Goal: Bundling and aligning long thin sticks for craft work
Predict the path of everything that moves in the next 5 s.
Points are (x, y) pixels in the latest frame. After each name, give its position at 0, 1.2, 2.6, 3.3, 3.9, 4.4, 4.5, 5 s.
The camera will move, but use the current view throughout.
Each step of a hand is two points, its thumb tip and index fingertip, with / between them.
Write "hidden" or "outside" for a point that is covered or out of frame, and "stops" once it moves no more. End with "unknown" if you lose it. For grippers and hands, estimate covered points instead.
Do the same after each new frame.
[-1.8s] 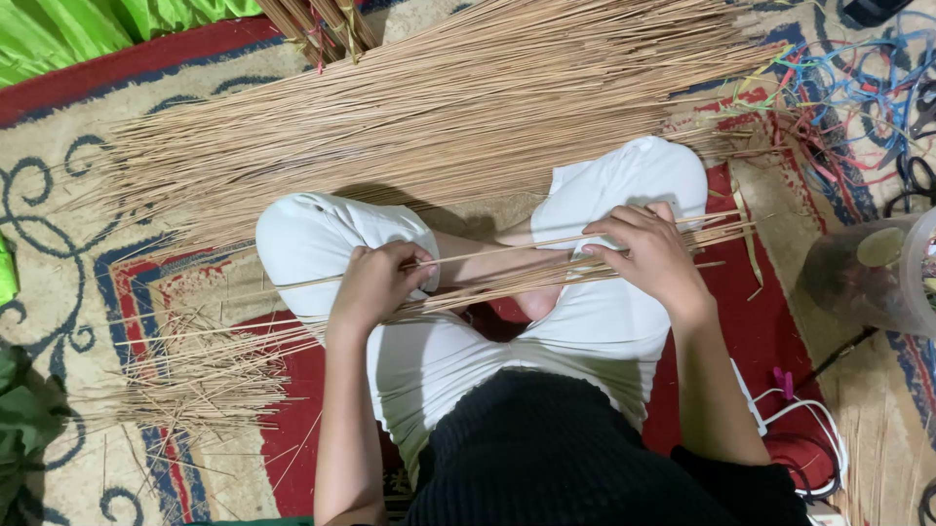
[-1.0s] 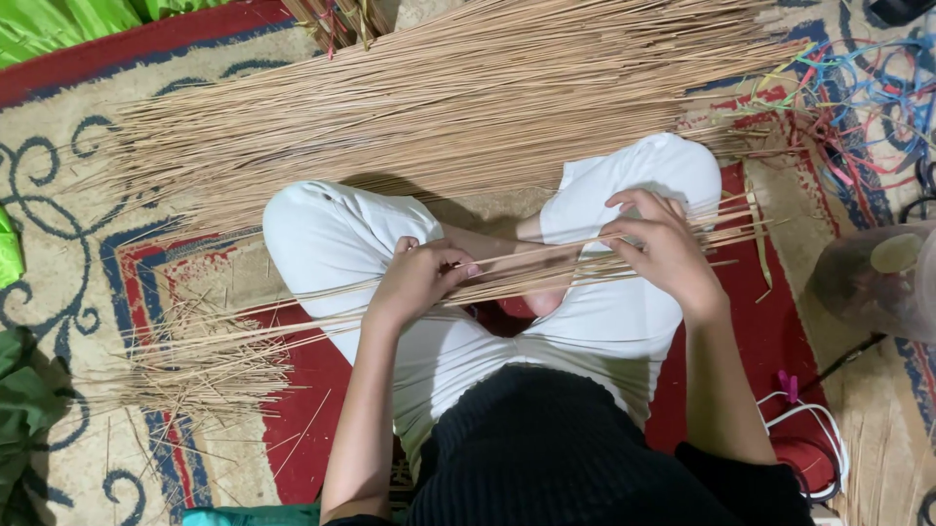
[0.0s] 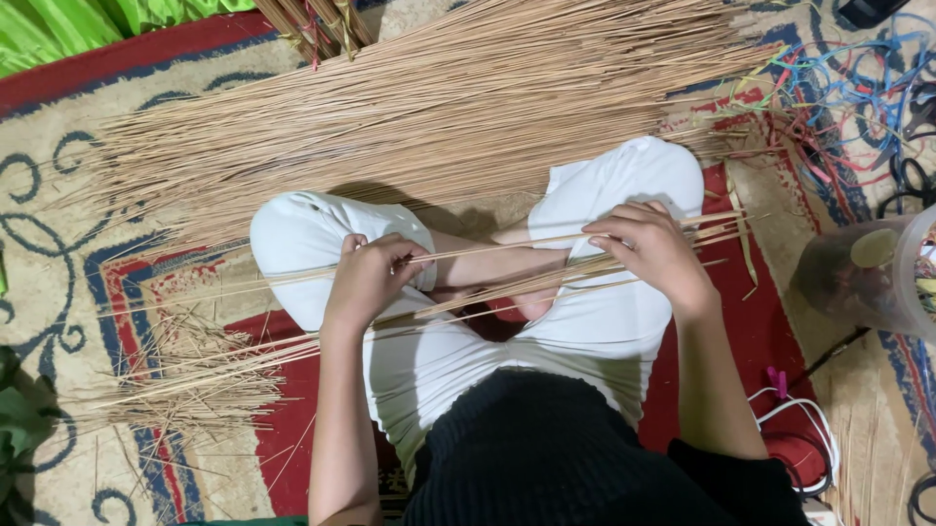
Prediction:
left hand: (428, 269)/(426, 264) (449, 284)/(450, 284) (469, 302)/(458, 291) (469, 304)/(454, 299) (467, 310)/(461, 301) (477, 324)/(471, 296) (473, 327)/(468, 308) (474, 335)/(469, 303)
right hand: (592, 240)/(586, 234) (593, 271)/(588, 255) (592, 265)/(590, 258) (591, 265)/(584, 257) (583, 284)/(580, 263) (586, 276)/(582, 255) (578, 282)/(574, 260) (580, 279)/(585, 266)

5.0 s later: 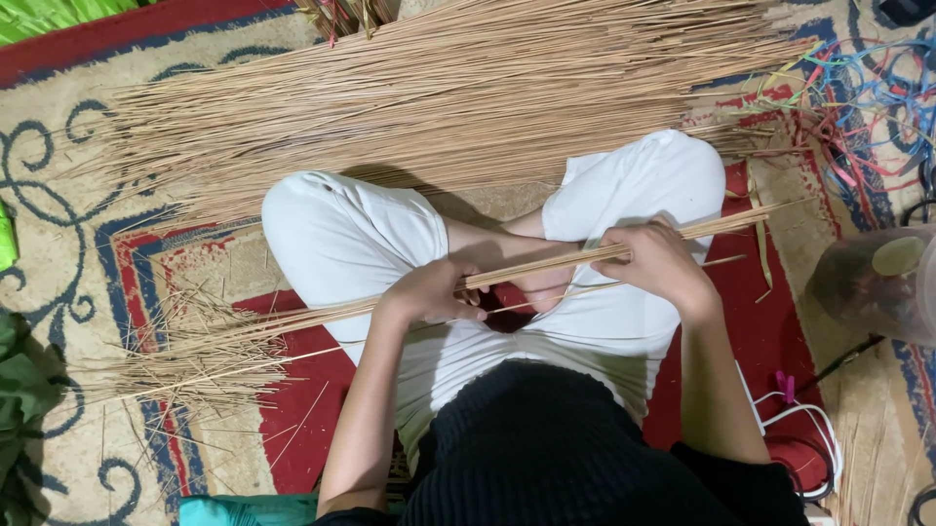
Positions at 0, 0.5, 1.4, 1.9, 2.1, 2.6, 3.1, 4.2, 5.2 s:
single long thin stick: hidden hidden hidden hidden (453, 133) (479, 143) (366, 193) (358, 201) (538, 206)
left hand: (485, 322)/(481, 291) (479, 281)/(471, 284) (444, 167)/(442, 144) (439, 164)/(440, 153) (442, 152)/(437, 152) (476, 148)/(468, 140) (434, 194)/(392, 174) (409, 193)/(414, 177) (464, 200)/(471, 187)
right hand: (595, 271)/(601, 258) (587, 271)/(584, 256) (565, 135)/(567, 135) (559, 132)/(555, 141) (567, 122)/(556, 112) (726, 109)/(770, 127) (666, 189)/(670, 183) (746, 170)/(749, 178) (632, 203)/(658, 192)

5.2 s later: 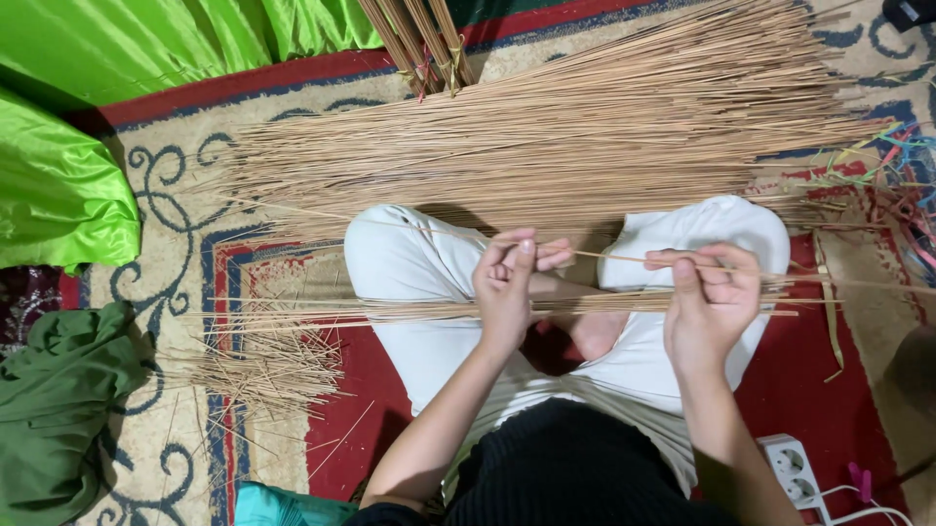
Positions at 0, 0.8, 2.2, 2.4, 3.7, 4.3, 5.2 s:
single long thin stick: (592, 254) (652, 249) (686, 254) (687, 257) (658, 252) (610, 236) (605, 233)
left hand: (526, 242)/(533, 231) (512, 239)/(517, 224) (471, 239)/(483, 210) (509, 245)/(520, 224) (551, 253)/(571, 252) (461, 227)/(480, 229) (449, 220)/(470, 222)
right hand: (682, 260)/(709, 252) (724, 251)/(744, 258) (739, 254)/(767, 251) (724, 258)/(749, 249) (683, 250)/(680, 244) (727, 238)/(718, 230) (741, 235)/(726, 233)

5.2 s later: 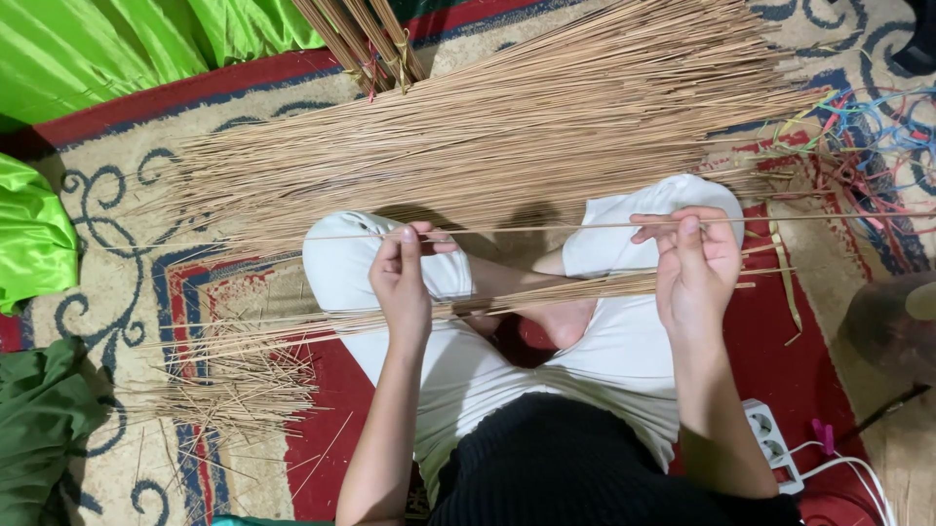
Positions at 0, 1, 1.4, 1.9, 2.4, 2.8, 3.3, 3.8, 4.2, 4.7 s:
single long thin stick: (563, 228) (401, 231) (397, 255) (380, 252) (378, 245) (384, 247) (427, 236) (505, 231) (478, 280) (486, 303)
left hand: (405, 228)/(428, 228) (382, 228)/(411, 221) (495, 241)/(522, 245) (484, 241)/(506, 258) (435, 231)/(462, 230) (455, 243)/(476, 252) (443, 239)/(449, 232) (444, 235)/(432, 220) (458, 289)/(451, 287) (478, 310)/(478, 304)
right hand: (694, 219)/(681, 217) (717, 219)/(704, 215) (639, 231)/(612, 236) (630, 237)/(605, 242) (694, 213)/(684, 193) (665, 226)/(649, 221) (665, 230)/(700, 216) (686, 228)/(698, 210) (643, 269)/(639, 261) (619, 293)/(615, 287)

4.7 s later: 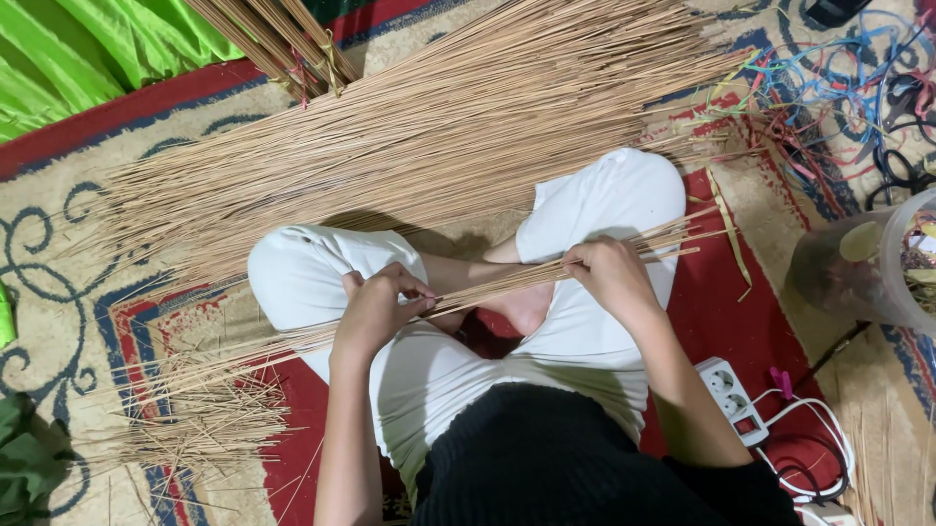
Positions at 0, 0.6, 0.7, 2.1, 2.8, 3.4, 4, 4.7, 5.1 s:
small bundle of long thin sticks: (453, 300) (434, 300) stops
single long thin stick: hidden hidden hidden (415, 156) (391, 202) (294, 239) (278, 254) (280, 283) (283, 286)
left hand: (429, 306)/(430, 299) (421, 256)/(425, 243) (414, 217)/(421, 206) (405, 166)/(399, 162) (293, 223)/(255, 230) (397, 226)/(381, 208) (425, 234)/(435, 223) (446, 243)/(447, 232) (449, 244)/(451, 235)
right hand: (570, 271)/(566, 265) (548, 216)/(545, 214) (537, 176)/(536, 177) (540, 124)/(541, 131) (712, 145)/(742, 147) (610, 193)/(595, 187) (600, 210)/(572, 209) (576, 224)/(559, 214) (529, 239)/(528, 229)

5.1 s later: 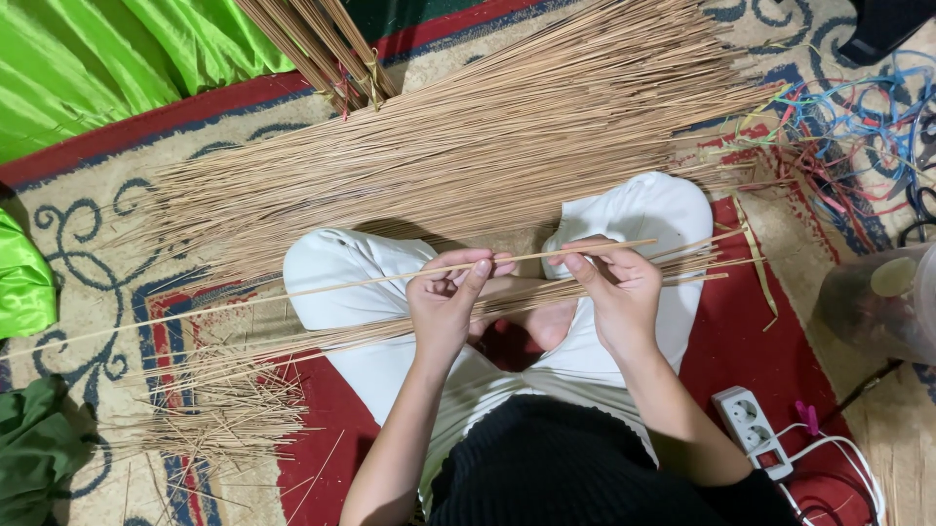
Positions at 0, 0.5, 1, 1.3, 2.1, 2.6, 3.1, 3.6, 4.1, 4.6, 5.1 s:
single long thin stick: (329, 289) (323, 289) (330, 289) (329, 290) (335, 283) (335, 272) (388, 254) (502, 245) (513, 250) (557, 249) (547, 239)
left hand: (488, 259)/(489, 251) (474, 257)/(475, 247) (485, 261)/(486, 250) (483, 262)/(484, 252) (472, 256)/(473, 245) (467, 252)/(475, 245) (428, 244)/(433, 235) (436, 242)/(448, 231) (476, 247)/(489, 232) (501, 251)/(518, 242) (429, 241)/(446, 235)
right hand: (564, 258)/(564, 249) (593, 247)/(597, 247) (555, 261)/(558, 252) (561, 258)/(565, 259) (645, 235)/(606, 219) (644, 232)/(608, 242) (757, 209)/(717, 223) (703, 219)/(674, 232) (603, 240)/(614, 249) (626, 244)/(627, 249) (708, 218)/(692, 226)

